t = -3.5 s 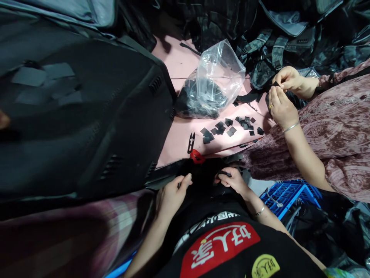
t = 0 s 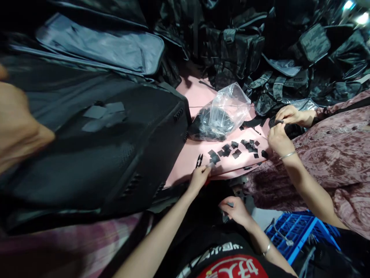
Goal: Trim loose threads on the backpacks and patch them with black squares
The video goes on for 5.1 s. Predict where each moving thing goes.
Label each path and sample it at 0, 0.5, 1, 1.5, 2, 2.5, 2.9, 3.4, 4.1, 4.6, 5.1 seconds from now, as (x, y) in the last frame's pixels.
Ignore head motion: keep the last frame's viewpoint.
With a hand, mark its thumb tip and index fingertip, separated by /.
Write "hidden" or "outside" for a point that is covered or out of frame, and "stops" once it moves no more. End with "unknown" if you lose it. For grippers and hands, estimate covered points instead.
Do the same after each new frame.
stack of black fabric squares: (227, 207) (233, 200) (224, 197) (213, 206) (221, 200) (215, 202) (223, 201) (220, 203) (228, 201) (225, 203) (232, 203)
left hand: (213, 167)/(211, 176) (216, 138)/(216, 144) (222, 198)/(222, 193) (199, 208)/(198, 207) unknown
right hand: (220, 206)/(219, 207) (225, 197)/(226, 200) (219, 194)/(218, 198) (208, 212)/(205, 205) (217, 206)/(214, 199) (209, 202)/(209, 200) (216, 202)/(219, 201) (214, 203)/(215, 205) (224, 200)/(222, 200) (226, 200)/(219, 199) (222, 204)/(225, 205)

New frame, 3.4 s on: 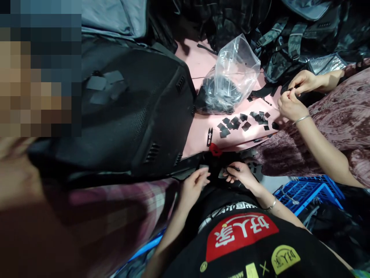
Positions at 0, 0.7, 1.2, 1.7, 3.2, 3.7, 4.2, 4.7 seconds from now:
stack of black fabric squares: (231, 169) (239, 167) (236, 169) (242, 168) (237, 172) (243, 170) (239, 170) (239, 172)
left hand: (207, 175)/(208, 171) (189, 186)/(190, 180) (215, 160)/(214, 161) (233, 169)/(233, 169) (232, 163)/(231, 167) (203, 176)/(203, 172) (229, 171)/(230, 171) (231, 173)/(233, 173)
right hand: (226, 169)/(226, 170) (234, 167)/(233, 167) (236, 166)/(230, 165) (233, 169)/(236, 170) (236, 175)/(233, 168) (238, 171)/(235, 174) (235, 173)/(238, 179) (237, 174)/(236, 171)

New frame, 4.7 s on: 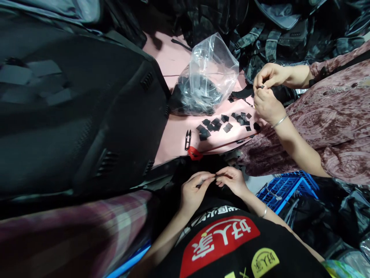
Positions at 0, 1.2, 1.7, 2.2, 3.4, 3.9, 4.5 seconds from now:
stack of black fabric squares: (220, 176) (219, 165) (226, 165) (219, 159) (217, 167) (212, 171) hidden
right hand: (218, 179)/(217, 176) (218, 165)/(216, 159) (228, 164)/(224, 163) (220, 162)/(216, 151) (221, 170)/(213, 159) (214, 172)/(212, 175) (215, 171)/(210, 168)

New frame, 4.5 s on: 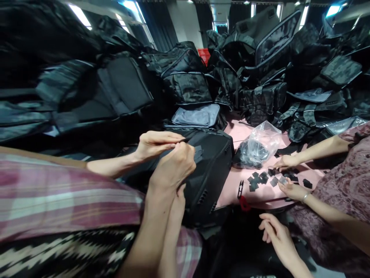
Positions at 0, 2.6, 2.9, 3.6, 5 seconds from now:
stack of black fabric squares: hidden hidden (261, 158) (264, 214) (270, 244)

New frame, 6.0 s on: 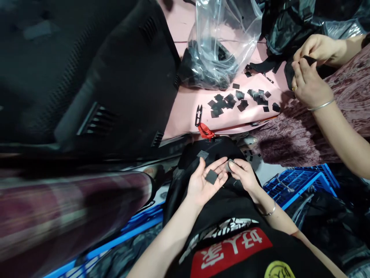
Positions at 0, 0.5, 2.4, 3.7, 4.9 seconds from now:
stack of black fabric squares: (230, 165) (228, 166) (238, 147) (236, 155) (236, 156)
black fabric square: (212, 177) hidden (190, 104) (177, 114) (177, 114)
left hand: (206, 159)/(225, 160) (203, 156)/(218, 159) (191, 108)/(191, 105) (230, 154)/(230, 152) (226, 149)/(226, 147)
right hand: (229, 165)/(235, 173) (229, 164)/(225, 168) (332, 24)/(333, 44) (231, 151)/(233, 160) (237, 144)/(228, 153)

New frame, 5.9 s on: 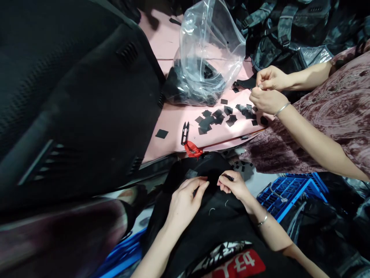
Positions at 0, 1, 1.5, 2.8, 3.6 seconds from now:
stack of black fabric squares: (227, 178) (221, 184) (229, 178) (231, 172) (218, 179)
black fabric square: hidden (206, 182) (202, 185) (203, 174) hidden
left hand: (207, 184)/(208, 185) (204, 178)/(205, 183) (203, 180)/(203, 178) (201, 179)/(201, 176) (156, 196)/(156, 197)
right hand: (218, 177)/(218, 184) (212, 190)/(212, 193) (218, 176)/(220, 184) (224, 172)/(228, 183) (215, 181)/(212, 185)

